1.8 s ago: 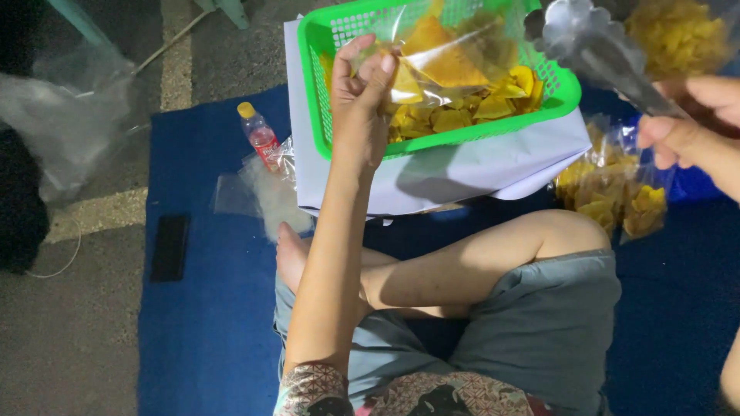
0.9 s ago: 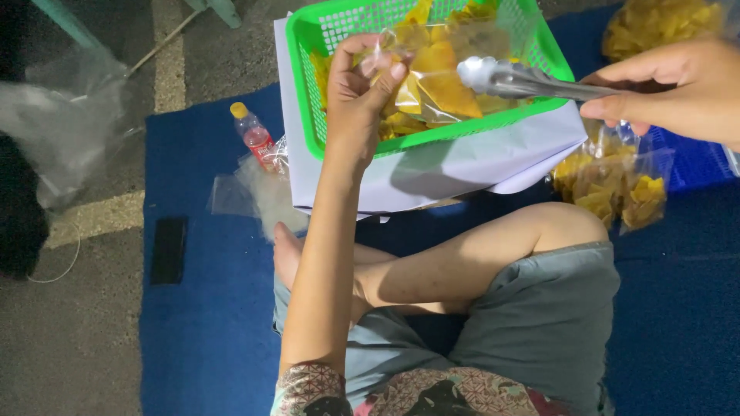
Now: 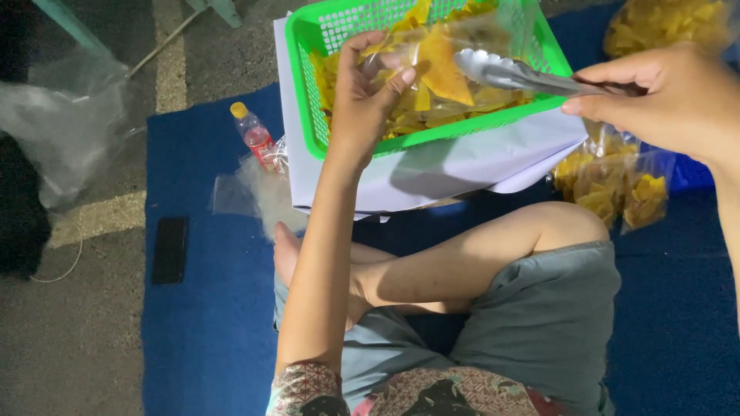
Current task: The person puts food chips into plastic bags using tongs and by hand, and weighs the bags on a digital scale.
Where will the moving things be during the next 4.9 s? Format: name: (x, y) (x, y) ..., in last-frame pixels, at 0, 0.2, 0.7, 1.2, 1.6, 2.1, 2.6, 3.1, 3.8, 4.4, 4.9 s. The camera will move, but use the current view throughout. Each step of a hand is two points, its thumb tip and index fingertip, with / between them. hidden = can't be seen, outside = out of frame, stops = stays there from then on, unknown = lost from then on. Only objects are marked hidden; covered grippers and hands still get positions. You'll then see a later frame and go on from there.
metal tongs: (541, 80) (537, 85) (517, 83) (528, 67) (620, 25) (512, 67) (524, 50) (511, 63) (518, 46) (536, 48) (594, 38)
clear plastic bag of chips: (445, 65) (444, 71) (435, 73) (435, 67) (377, 46) (367, 47) (372, 43) (379, 42) (382, 43) (396, 40) (422, 57)
yellow chip piece: hidden hidden hidden hidden hidden hidden hidden hidden hidden (467, 30) (485, 22)
left hand: (413, 79)/(382, 38) (416, 87)/(382, 35) (409, 81)/(379, 34) (393, 71)/(372, 34) (324, 48)/(348, 29) (329, 47)/(346, 42) (327, 47)/(336, 40) (331, 45)/(338, 39) (332, 47)/(334, 38) (336, 45)/(335, 34) (344, 42)/(347, 35)
right hand: (574, 109)/(584, 71) (572, 115)/(579, 78) (546, 105)/(565, 70) (563, 93)/(573, 46) (624, 68)/(622, 19) (534, 82)/(545, 55) (536, 68)/(564, 48) (516, 83)/(550, 55) (545, 58)/(557, 49) (561, 74)/(577, 51) (644, 72)/(649, 71)

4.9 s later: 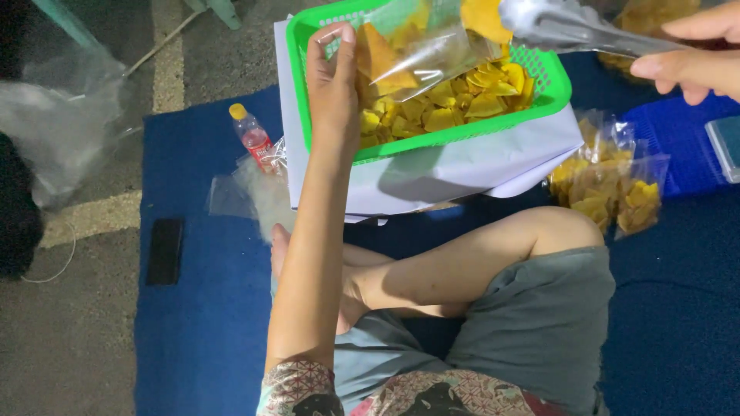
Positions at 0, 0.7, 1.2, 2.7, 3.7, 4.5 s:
metal tongs: (595, 35) (502, 50) (519, 8) (548, 56) (522, 46) (531, 63)
clear plastic bag of chips: (422, 52) (420, 57) (396, 47) (346, 43) (354, 44) (356, 43)
yellow chip piece: (486, 17) (402, 41) (385, 34) (352, 33) (363, 34) (362, 34)
left hand: (344, 36)/(347, 30) (352, 39)/(359, 31) (336, 45)/(342, 42) (303, 42)/(326, 36) (309, 39)/(327, 35) (308, 36)/(326, 34)
right hand: (645, 69)/(649, 68) (544, 67)/(552, 58) (558, 39)/(579, 14) (584, 60)/(583, 36) (557, 55)/(564, 45) (563, 76)/(578, 55)

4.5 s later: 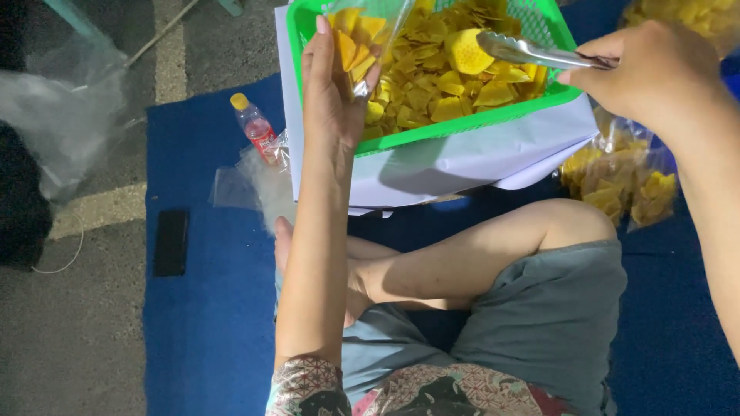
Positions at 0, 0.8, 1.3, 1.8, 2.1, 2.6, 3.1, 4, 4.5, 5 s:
metal tongs: (546, 55) (581, 31) (607, 25) (536, 41) (560, 13) (545, 31) (546, 32) (543, 32) (620, 5) (544, 33)
clear plastic bag of chips: (363, 38) (384, 36) (414, 43) (423, 48) (416, 40) (422, 53) (432, 48) (429, 52) (370, 38) (380, 34)
round yellow waffle chip: (468, 51) (491, 13) (482, 11) (425, 34) (414, 33) (427, 54) (434, 46) (422, 58) (369, 27) (375, 28)
yellow chip piece: (370, 29) (382, 38) (408, 46) hidden hidden hidden hidden hidden hidden hidden
left hand: (314, 32)/(333, 30) (330, 38)/(335, 28) (357, 46)/(352, 30) (373, 50)/(365, 33) (358, 44)/(363, 39) (385, 51)/(369, 31) (392, 55)/(372, 36) (387, 60)/(371, 37) (330, 40)/(349, 29) (331, 38)/(347, 32)
right hand: (580, 69)/(596, 47) (613, 62)/(618, 40) (644, 63)/(649, 66) (583, 68)/(581, 46) (589, 51)/outside (585, 60)/(585, 24) (580, 56)/(584, 45) (572, 61)/(583, 42) (637, 38)/(648, 11) (577, 37)/(582, 11)

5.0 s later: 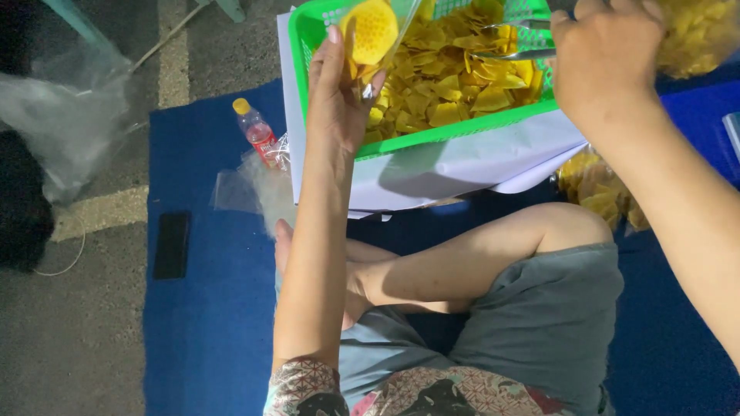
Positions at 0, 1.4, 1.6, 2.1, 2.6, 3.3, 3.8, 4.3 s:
metal tongs: (534, 40) (551, 70) (543, 67) (521, 65) (512, 64) (516, 61) stops
clear plastic bag of chips: (376, 37) (386, 44) (387, 42) (393, 38) (396, 41) (403, 39) stops
round yellow waffle chip: (371, 31) (379, 41) (379, 40) (381, 45) (384, 48) (390, 45) (392, 41) (394, 40)
left hand: (327, 40)/(343, 34) (336, 43)/(339, 35) (336, 43)/(338, 36) (339, 46)/(338, 38) (342, 48)/(340, 42) (347, 44)/(344, 38) stops
right hand: (565, 45)/(570, 21) (542, 113)/(576, 30) (547, 96)/(574, 38) (543, 79)/(546, 56) (538, 74)/(533, 45) (541, 71)/(543, 41) (543, 84)/(554, 42) (540, 80)/(550, 46)

